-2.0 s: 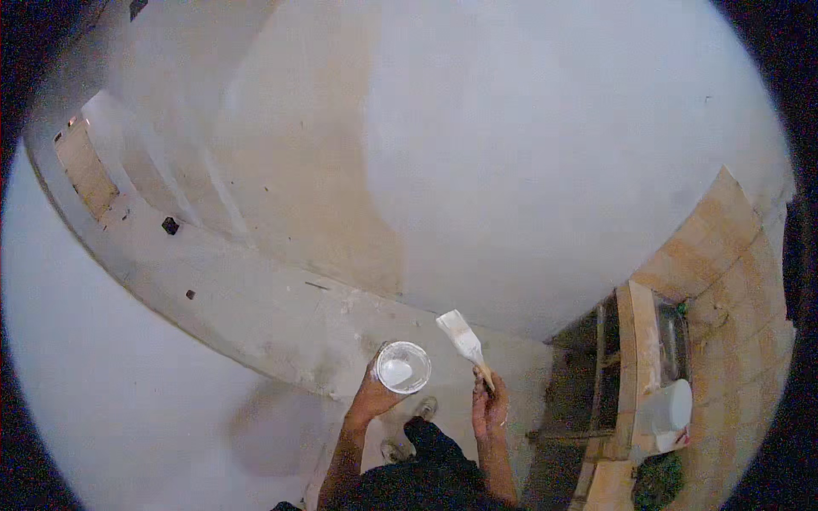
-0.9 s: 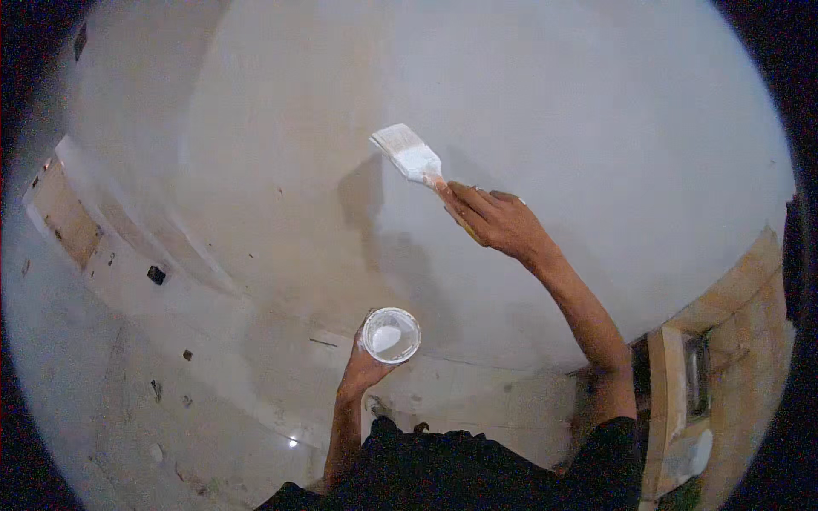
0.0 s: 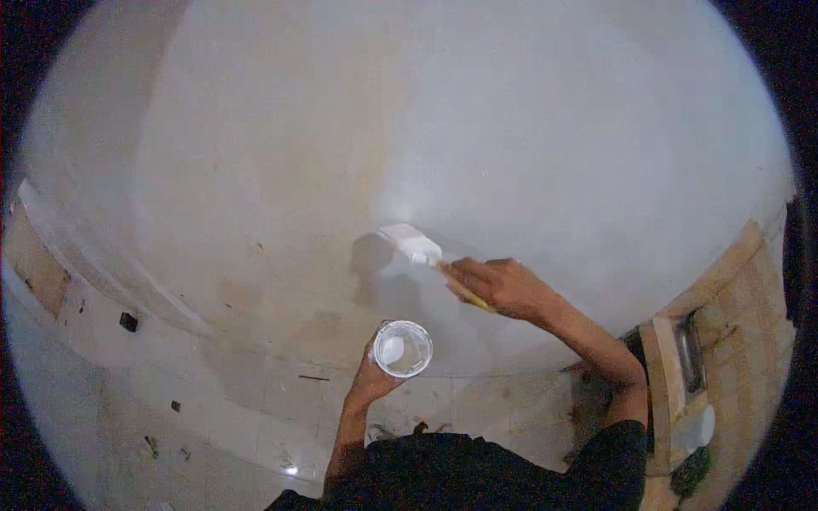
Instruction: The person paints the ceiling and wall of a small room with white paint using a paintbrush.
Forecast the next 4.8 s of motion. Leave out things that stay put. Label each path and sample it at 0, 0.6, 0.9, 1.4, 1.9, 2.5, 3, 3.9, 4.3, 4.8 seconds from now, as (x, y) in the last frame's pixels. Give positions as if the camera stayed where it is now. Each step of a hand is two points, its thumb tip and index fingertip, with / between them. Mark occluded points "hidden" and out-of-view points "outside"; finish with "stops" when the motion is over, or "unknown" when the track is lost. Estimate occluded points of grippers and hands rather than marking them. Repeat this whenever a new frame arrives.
paintbrush with yellow wooden handle: (428, 253) (435, 223) (425, 249) (435, 235) (413, 269) (421, 110) (408, 253) (429, 257) (434, 201) (419, 246)
left hand: (416, 366)/(397, 330) (418, 368)/(399, 332) (417, 370)/(397, 330) (417, 374)/(395, 329) (418, 373)/(393, 325) (418, 376)/(399, 330) (414, 384)/(401, 333) (414, 384)/(413, 335) (411, 386)/(412, 332) (412, 385)/(421, 332)
right hand: (463, 290)/(446, 267) (478, 271)/(462, 249) (468, 286)/(448, 264) (459, 276)/(445, 246) (442, 311)/(429, 291) (437, 204)/(432, 164) (422, 288)/(409, 271) (436, 286)/(434, 271) (452, 253)/(442, 227) (423, 265)/(418, 253)

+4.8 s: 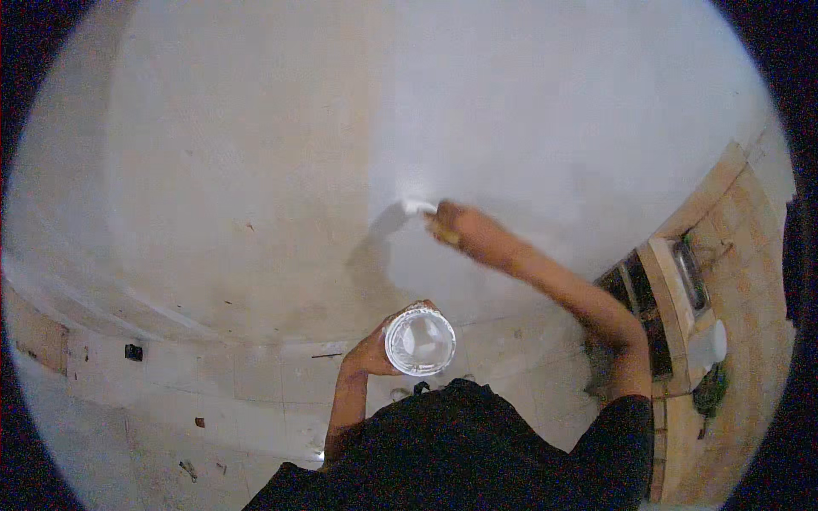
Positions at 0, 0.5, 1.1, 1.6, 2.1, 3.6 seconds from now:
paintbrush with yellow wooden handle: (427, 210) (415, 155) (428, 130) (430, 262) (418, 139) (429, 285)
left hand: (424, 377)/(432, 316) (424, 377)/(428, 315) (420, 376)/(426, 313) (423, 375)/(427, 313) (422, 378)/(434, 318) (423, 374)/(409, 318)
right hand: (433, 234)/(426, 217) (459, 201)/(426, 182) (445, 169)/(439, 145) (444, 292)/(433, 275) (441, 200)/(432, 175) (448, 305)/(442, 290)

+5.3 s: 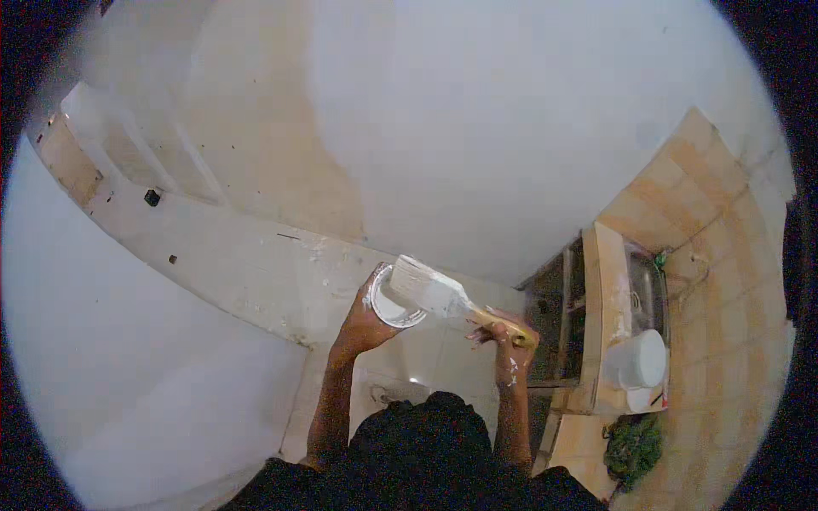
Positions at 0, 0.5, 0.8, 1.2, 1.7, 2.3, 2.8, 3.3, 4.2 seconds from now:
paintbrush with yellow wooden handle: (452, 301) (463, 308) (447, 306) (450, 305) (446, 291) (443, 294) (473, 294) (491, 272) (468, 267)
clear plastic cup of white paint: (396, 298) (401, 299) (399, 296) (402, 295) (404, 293) (408, 294) (406, 293) (410, 293) (372, 289)
left hand: (416, 317)/(392, 268) (423, 318)/(410, 271) (423, 317)/(407, 271) (423, 315)/(404, 269) (425, 312)/(410, 265) (425, 312)/(412, 267) (429, 316)/(407, 265) (430, 321)/(407, 267) (392, 308)/(357, 268)
right hand: (497, 322)/(492, 312) (508, 319)/(510, 308) (509, 320)/(512, 306) (496, 304)/(500, 290) (479, 292)/(479, 290) (463, 308)/(467, 296) (514, 305)/(513, 296) (516, 298)/(513, 289) (492, 298)/(479, 291)

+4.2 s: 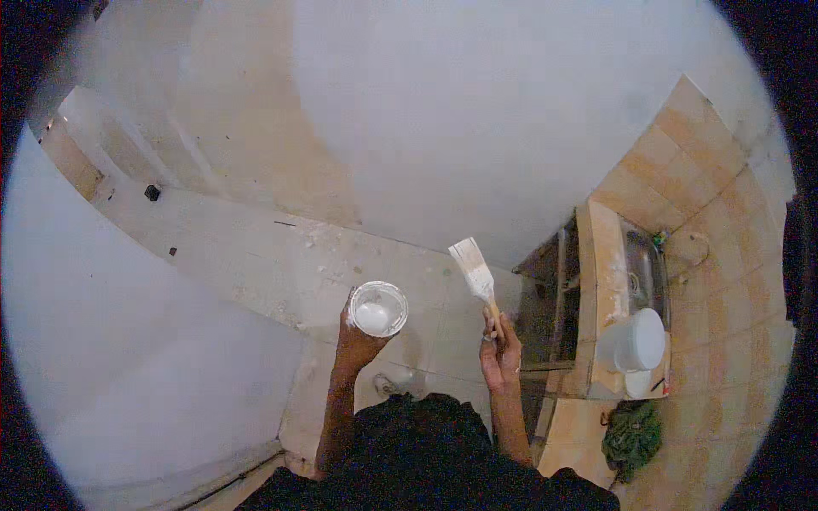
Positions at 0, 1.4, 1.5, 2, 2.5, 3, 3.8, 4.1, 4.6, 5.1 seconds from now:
paintbrush with yellow wooden handle: (482, 282) (453, 264) (459, 249) (484, 261) (444, 260) (446, 230) (440, 273) (455, 285) (447, 244) (463, 224)
clear plastic cup of white paint: (378, 309) (398, 312) (399, 308) (389, 308) stops
left hand: (400, 329)/(362, 288) (416, 324)/(397, 297) (418, 327)/(396, 290) (403, 330)/(385, 286) (404, 330)/(392, 294) (404, 328)/(391, 296) (407, 330)/(391, 296) (405, 331)/(392, 294) stops
right hand: (508, 315)/(494, 308) (469, 298)/(469, 274) (470, 293)/(465, 268) (474, 305)/(478, 278) (448, 300)/(445, 274) (451, 260)/(443, 235) (468, 279)/(461, 278) (455, 309)/(451, 306) (446, 267)/(444, 277) (460, 246)/(453, 264)

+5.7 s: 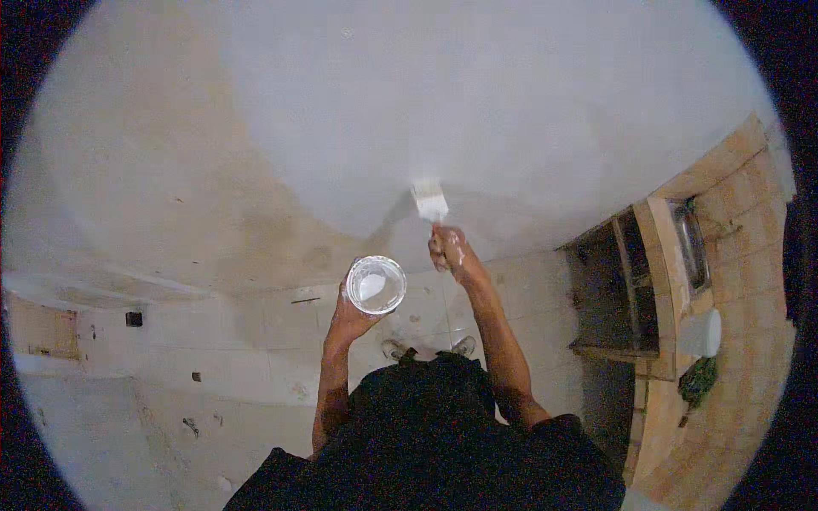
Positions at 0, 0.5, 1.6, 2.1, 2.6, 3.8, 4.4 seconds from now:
paintbrush with yellow wooden handle: (435, 211) (417, 209) (424, 228) (421, 152) (435, 174) (457, 141) (456, 90)
right hand: (436, 224)/(438, 241) (411, 235)/(414, 241) (424, 227)/(425, 245) (425, 183)/(420, 202) (455, 189)/(442, 209) (464, 166)/(453, 191) (469, 108)/(456, 136)

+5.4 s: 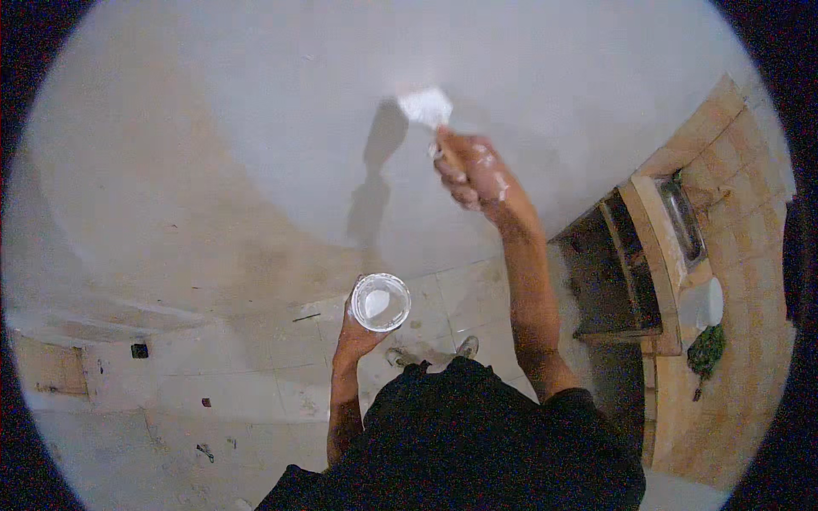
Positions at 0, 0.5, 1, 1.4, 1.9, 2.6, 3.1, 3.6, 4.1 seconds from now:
paintbrush with yellow wooden handle: (433, 115) (411, 206) (410, 67) (437, 281) (456, 260) (450, 296) (425, 292) (419, 288) (457, 295)
clear plastic cup of white paint: (381, 303) (382, 299) (384, 299) (377, 297) (386, 295) (393, 284) (398, 282) stops
left hand: (403, 321)/(378, 283) (404, 319)/(373, 278) (408, 314)/(379, 281) (400, 308)/(374, 284) (397, 315)/(372, 279) (407, 304)/(395, 257) (413, 307)/(412, 262) stops
right hand: (447, 126)/(445, 159) (420, 213)/(417, 231) (424, 105)/(410, 134) (442, 293)/(440, 299) (477, 298)/(475, 288) (486, 305)/(499, 292) (449, 315)/(458, 301) (437, 315)/(443, 297) (495, 329)/(507, 315)

